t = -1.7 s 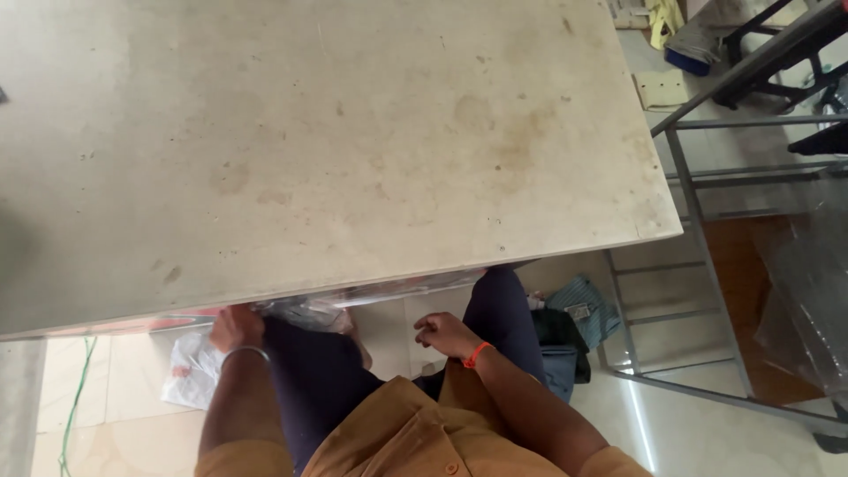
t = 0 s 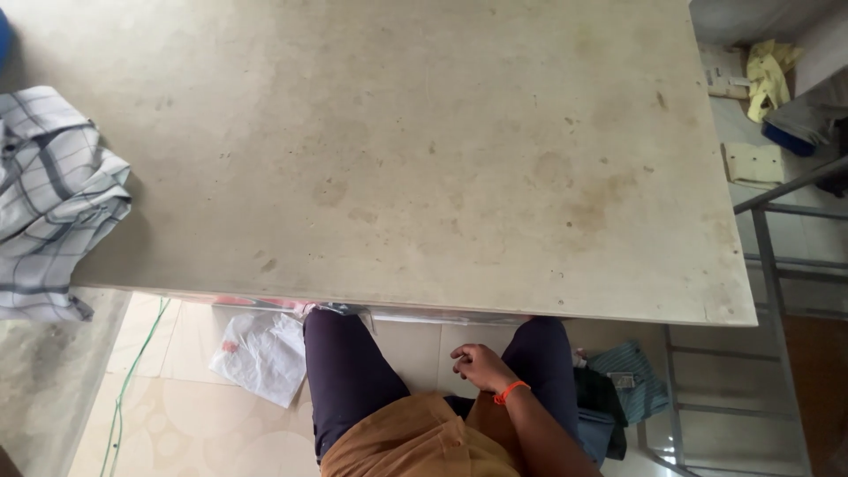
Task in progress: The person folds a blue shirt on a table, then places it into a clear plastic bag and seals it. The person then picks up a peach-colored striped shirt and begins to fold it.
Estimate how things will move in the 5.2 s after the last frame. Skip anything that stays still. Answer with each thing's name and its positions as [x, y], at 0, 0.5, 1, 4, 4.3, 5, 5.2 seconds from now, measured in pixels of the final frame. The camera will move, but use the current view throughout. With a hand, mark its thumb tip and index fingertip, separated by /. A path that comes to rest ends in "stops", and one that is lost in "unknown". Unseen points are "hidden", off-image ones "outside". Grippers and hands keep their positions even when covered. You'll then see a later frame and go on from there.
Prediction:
peach striped shirt: hidden hidden [426, 207] [404, 186] [401, 181] [415, 177] [429, 201]
right hand: [461, 366]/[452, 358] [457, 363]/[452, 357] [454, 357]/[451, 337] unknown

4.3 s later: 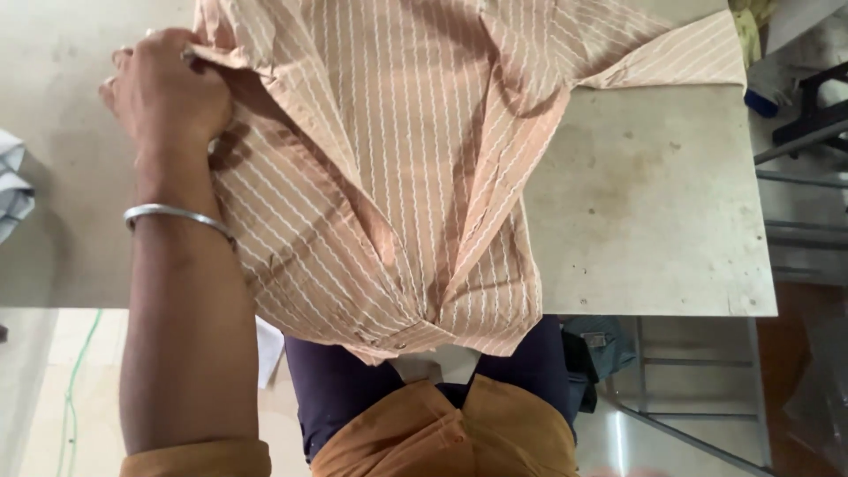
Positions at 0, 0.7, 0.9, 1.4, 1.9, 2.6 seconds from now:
peach striped shirt: [398, 166] [426, 168] [445, 200] [495, 206] [485, 209] [479, 197]
left hand: [202, 81]/[197, 47] [153, 111]/[145, 75] [134, 231]/[137, 194] [387, 98]/[410, 47] [306, 149]/[291, 122] [274, 55]/[259, 52]

